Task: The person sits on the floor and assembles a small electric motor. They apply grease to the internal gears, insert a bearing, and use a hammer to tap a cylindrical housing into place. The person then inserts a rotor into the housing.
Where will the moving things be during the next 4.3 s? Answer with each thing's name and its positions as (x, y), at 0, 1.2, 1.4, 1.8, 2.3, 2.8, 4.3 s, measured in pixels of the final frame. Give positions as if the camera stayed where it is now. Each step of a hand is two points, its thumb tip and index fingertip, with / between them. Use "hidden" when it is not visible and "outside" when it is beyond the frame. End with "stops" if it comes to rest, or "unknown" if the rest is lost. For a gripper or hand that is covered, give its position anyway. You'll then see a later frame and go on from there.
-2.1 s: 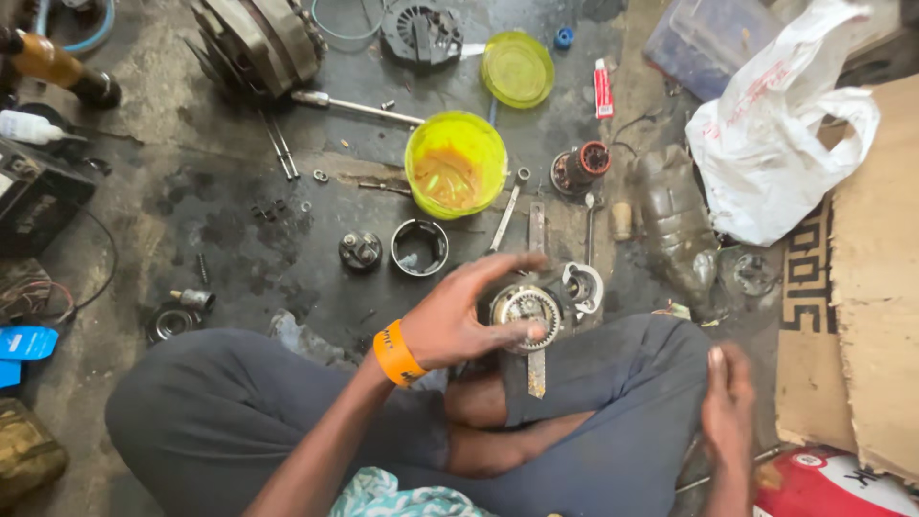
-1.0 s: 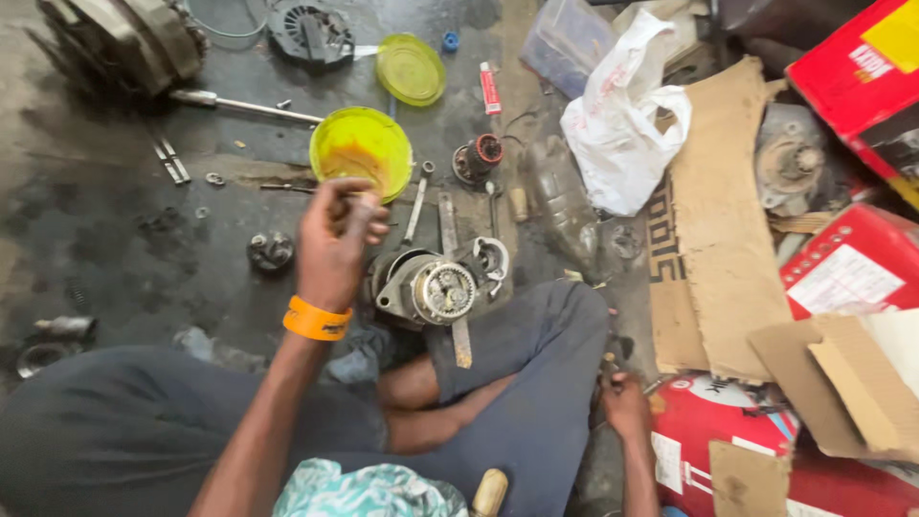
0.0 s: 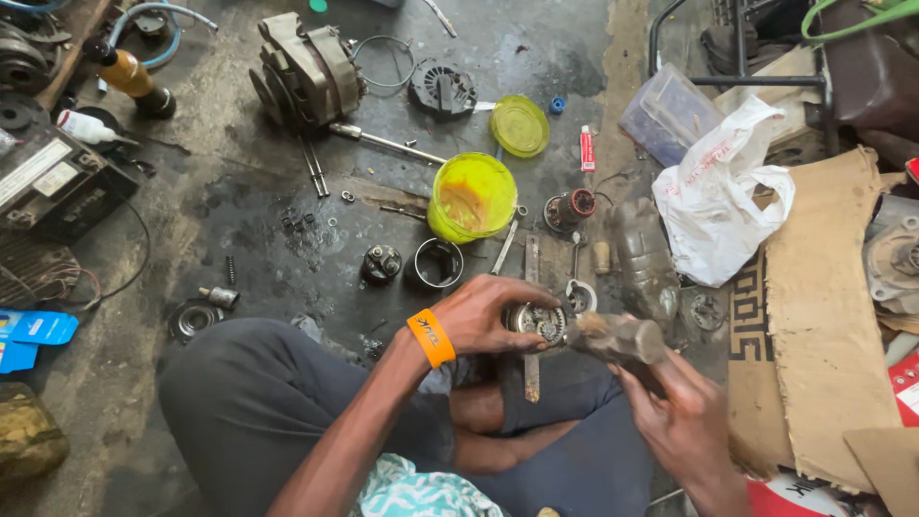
hammer with wooden handle: (639, 362) (643, 351) (627, 341) (642, 352) (655, 367) hidden hidden
toothed metal ring gear: (538, 323) (535, 319) (532, 320) (535, 318) (541, 319) (546, 322) (561, 323)
left hand: (538, 346)/(556, 302) (537, 342)/(552, 300) (534, 341)/(553, 299) (533, 339)/(554, 296) (533, 350)/(557, 289) (541, 360)/(558, 283) (554, 354)/(567, 287)
right hand: (621, 370)/(625, 345) (616, 357)/(624, 331) (613, 351)/(626, 335) (630, 364)/(634, 343) (644, 383)/(667, 356) (661, 424)/(666, 424) (592, 332)/(588, 319)

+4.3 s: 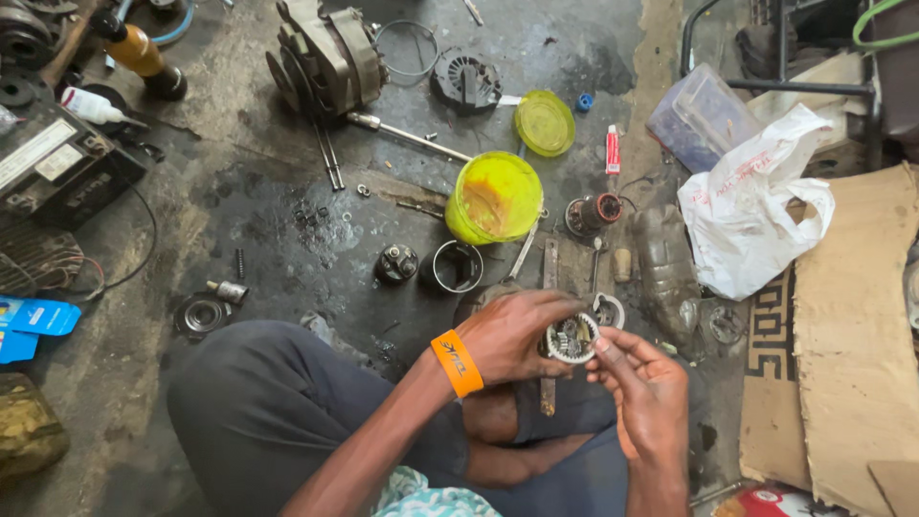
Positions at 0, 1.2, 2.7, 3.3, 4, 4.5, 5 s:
toothed metal ring gear: (572, 337) (535, 259) (566, 349) stops
left hand: (565, 374)/(583, 304) (546, 293)/(534, 207) (557, 391)/(587, 296) (553, 386)/(581, 293) (537, 374)/(578, 285) (534, 373)/(577, 282) (531, 371)/(576, 278)
right hand: (604, 350)/(600, 335) (573, 361)/(565, 336) (586, 365)/(590, 345) (586, 374)/(597, 346) (603, 361)/(606, 326) (592, 361)/(598, 326) (584, 367)/(591, 330)

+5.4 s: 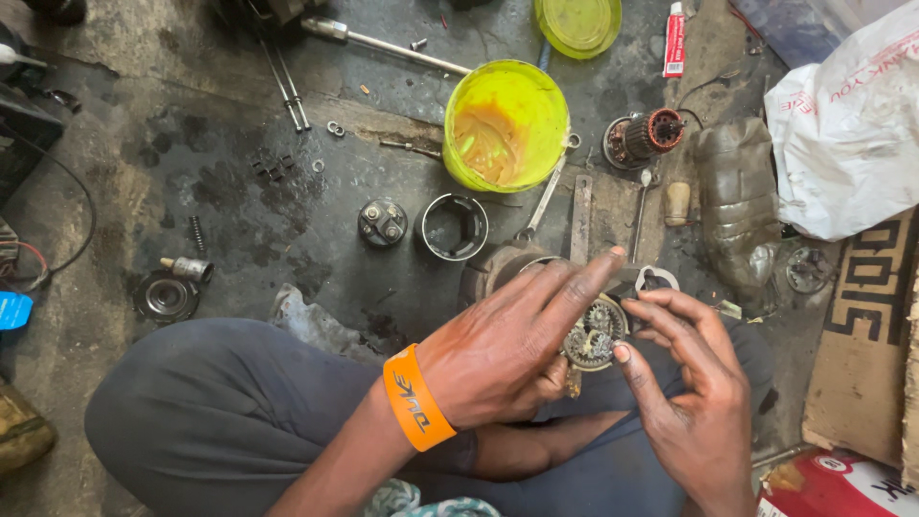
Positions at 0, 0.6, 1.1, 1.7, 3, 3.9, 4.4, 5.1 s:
metal starter motor housing with gears: (553, 316) (553, 315) (556, 322) (556, 332) (549, 329) (542, 327) (550, 305) (551, 273)
left hand: (542, 362)/(608, 245) (545, 366)/(610, 242) (552, 370)/(607, 233) (560, 379)/(603, 225) (558, 379)/(600, 233) (551, 378)/(597, 252) (562, 369)/(598, 247) (471, 78)/(431, 53)
right hand: (620, 351)/(630, 303) (619, 351)/(629, 304) (598, 383)/(618, 301) (612, 391)/(612, 292) (607, 388)/(605, 299) (598, 387)/(598, 298) (601, 394)/(619, 344) (572, 131)/(565, 77)

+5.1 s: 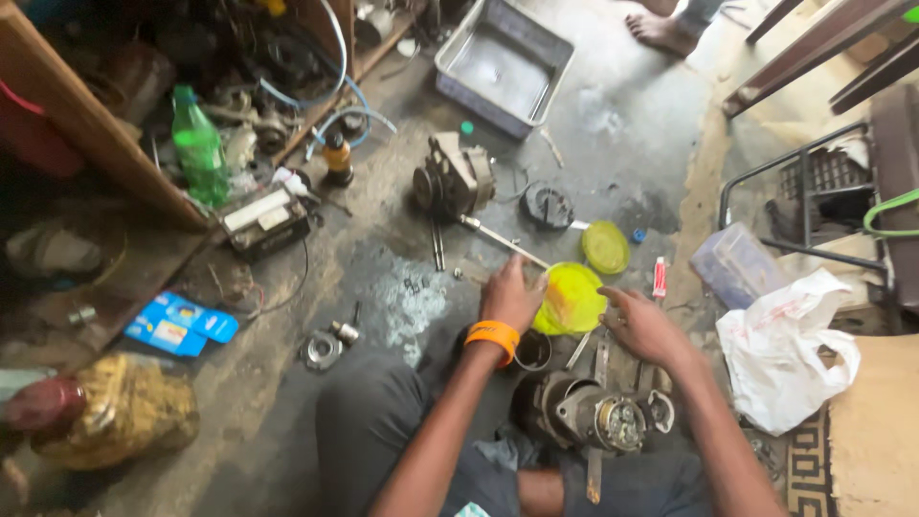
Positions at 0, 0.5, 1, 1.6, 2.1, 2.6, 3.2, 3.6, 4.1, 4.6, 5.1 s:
metal starter motor housing with gears: (572, 411) (572, 411) (572, 411) (572, 411) (572, 411) (561, 390) (568, 396) (572, 393) (581, 395) stops
left hand: (552, 272)/(529, 254) (563, 293)/(542, 285) (564, 309)/(548, 297) (574, 301)/(552, 287) (543, 276)/(531, 264) (559, 423)/(548, 351) (572, 434)/(558, 358) (576, 434)/(560, 357) (582, 434)/(565, 357) stops
right hand: (601, 316)/(598, 284) (651, 351)/(602, 309) (568, 326)/(562, 309) (558, 332)/(545, 323) (894, 416)/(907, 435) (647, 514)/(643, 455) (633, 467)/(615, 406) (657, 461)/(645, 410) (650, 456)/(632, 413) (656, 449)/(630, 408) (657, 417)/(641, 391)

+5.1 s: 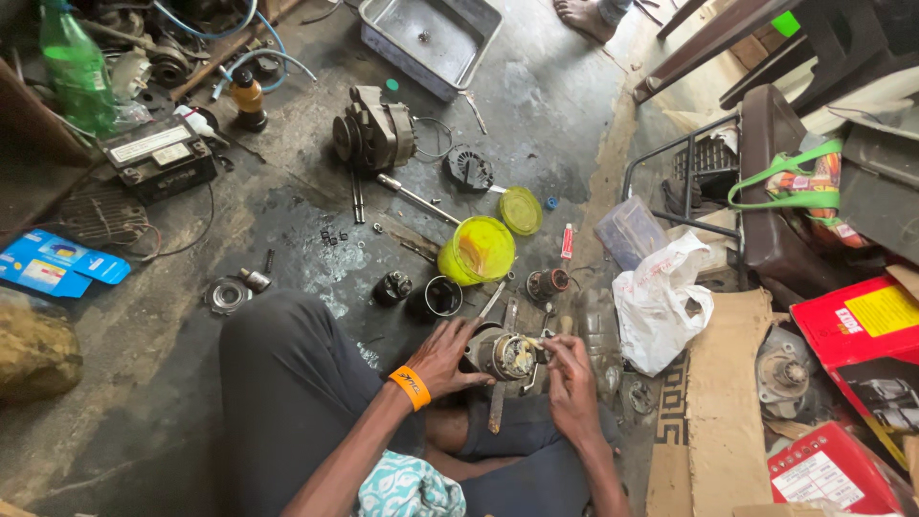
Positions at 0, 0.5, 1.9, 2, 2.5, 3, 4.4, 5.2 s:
right hand: (553, 365)/(540, 342) (564, 378)/(551, 364) (539, 397)/(520, 365) (538, 406)/(521, 371) (548, 394)/(532, 355) (576, 391)/(553, 366) (569, 401)/(542, 368) (558, 411)/(541, 356)

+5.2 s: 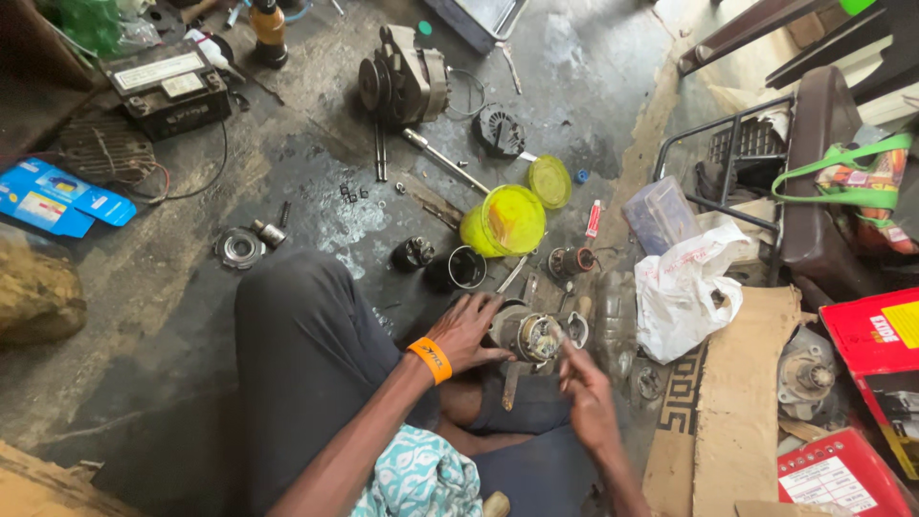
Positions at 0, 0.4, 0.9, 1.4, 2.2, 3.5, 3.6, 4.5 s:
left hand: (511, 361)/(501, 296) (509, 360)/(499, 295) (509, 360)/(499, 297) (507, 360)/(498, 295) (513, 362)/(504, 298) (494, 168)/(483, 169) (489, 169)/(479, 173) (476, 267)/(472, 258)
right hand: (570, 390)/(558, 333) (560, 412)/(565, 344) (557, 397)/(567, 338) (596, 377)/(587, 342) (602, 342)/(591, 314) (524, 226)/(507, 212) (558, 249)/(539, 223) (539, 378)/(543, 331)

